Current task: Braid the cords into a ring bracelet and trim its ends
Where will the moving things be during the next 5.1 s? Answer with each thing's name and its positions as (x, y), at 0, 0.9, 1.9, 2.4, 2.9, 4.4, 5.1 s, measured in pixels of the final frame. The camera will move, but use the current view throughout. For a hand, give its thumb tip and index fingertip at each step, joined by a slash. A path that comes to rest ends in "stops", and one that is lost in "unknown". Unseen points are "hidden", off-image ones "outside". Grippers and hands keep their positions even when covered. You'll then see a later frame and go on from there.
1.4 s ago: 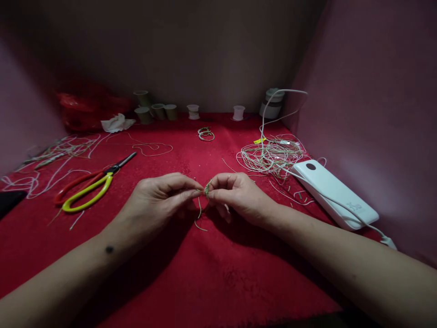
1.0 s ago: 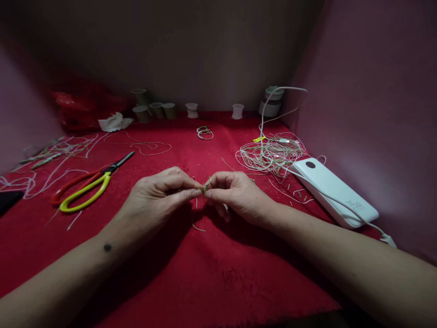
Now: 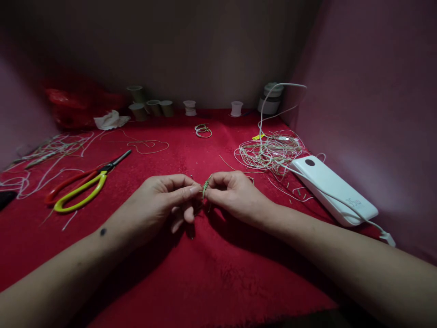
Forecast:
green braided cord ring: (205, 188) (203, 185) (197, 182) (199, 186) (199, 187) (199, 191) (201, 194)
left hand: (203, 189)/(202, 198) (205, 193)/(201, 194) (199, 188)/(194, 195) (200, 191)/(197, 198) (201, 191)/(198, 198) (204, 194)/(200, 200) (203, 195)/(200, 203)
right hand: (208, 195)/(206, 202) (207, 193)/(209, 197) (219, 187)/(218, 194) (206, 187)/(208, 185) (209, 187)/(211, 186) (198, 195)/(200, 197) (219, 190)/(205, 197)

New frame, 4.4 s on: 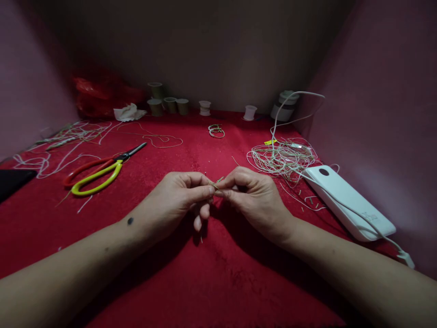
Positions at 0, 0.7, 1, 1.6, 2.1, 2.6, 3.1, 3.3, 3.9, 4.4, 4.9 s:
green braided cord ring: (215, 187) (217, 191) (217, 197) (217, 201) (219, 200) (219, 201) (218, 198) (218, 198) (216, 185) stops
left hand: (220, 190)/(216, 197) (219, 192)/(215, 200) (220, 206)/(213, 213) (218, 214)/(217, 221) (221, 212)/(220, 215) (219, 212)/(215, 218) (220, 209)/(217, 213) (222, 209)/(218, 214) (216, 188)/(211, 196) (217, 188)/(213, 196) (218, 188)/(215, 197)
right hand: (215, 191)/(217, 193) (235, 188)/(221, 193) (222, 192)/(216, 195) (221, 200)/(219, 205) (221, 195)/(220, 199) (221, 195)/(219, 201) (222, 193)/(221, 199) (222, 191)/(222, 198) (220, 192)/(223, 199) (222, 191)/(234, 200) (226, 194)/(230, 193)

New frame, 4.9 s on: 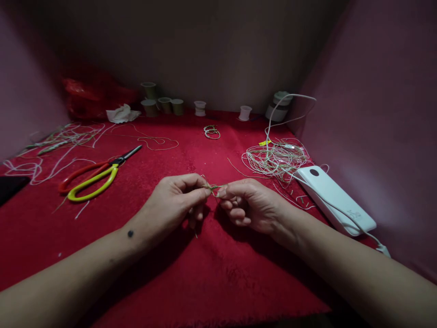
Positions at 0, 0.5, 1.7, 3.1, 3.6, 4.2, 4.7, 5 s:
green braided cord ring: (214, 188) (209, 181) (207, 180) (209, 182) (210, 183) (212, 186) (211, 188) (210, 189)
left hand: (213, 191)/(210, 200) (210, 184)/(205, 192) (203, 186)/(201, 183) (204, 189)/(202, 185) (206, 189)/(204, 185) (213, 189)/(210, 198) stops
right hand: (221, 197)/(225, 197) (219, 193)/(220, 194) (223, 193)/(223, 195) (216, 185)/(223, 174) (222, 190)/(218, 175) (216, 190)/(220, 181) (211, 197)/(213, 183) (216, 192)/(210, 194)

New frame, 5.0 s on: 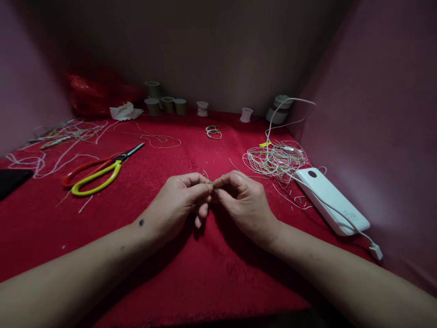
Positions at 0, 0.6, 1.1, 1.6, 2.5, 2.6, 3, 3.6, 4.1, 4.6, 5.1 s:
green braided cord ring: (212, 187) (214, 187) (214, 188) (213, 192) (218, 194) (217, 195) (216, 192) (214, 188) (214, 189) (216, 194) (219, 199)
left hand: (214, 188)/(210, 196) (215, 191)/(213, 199) (214, 192)/(212, 199) (217, 197)/(216, 205) (217, 202)/(215, 209) (216, 204)/(216, 210) (217, 195)/(214, 204) (213, 192)/(211, 198) (215, 194)/(211, 198) (220, 200)/(214, 209) (225, 203)/(214, 211)
right hand: (218, 190)/(213, 191) (217, 184)/(217, 186) (221, 182)/(222, 185) (213, 188)/(212, 189) (218, 182)/(221, 188) (218, 182)/(220, 189) (222, 183)/(224, 182) (218, 194)/(220, 193) (221, 202)/(224, 205) (221, 190)/(219, 196) (220, 184)/(221, 189)

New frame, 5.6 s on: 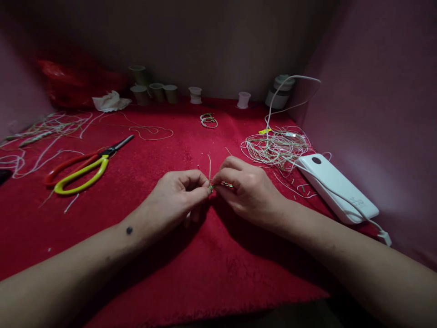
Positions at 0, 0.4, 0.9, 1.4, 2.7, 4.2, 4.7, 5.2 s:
green braided cord ring: (210, 189) (208, 183) stops
left hand: (213, 190)/(209, 198) (209, 187)/(206, 193) (210, 185)/(206, 189) (214, 185)/(210, 189) (204, 174)/(203, 181) (213, 184)/(207, 190) stops
right hand: (219, 185)/(215, 189) (215, 185)/(216, 193) (219, 190)/(213, 192) (211, 179)/(217, 191) (212, 179)/(219, 189) stops

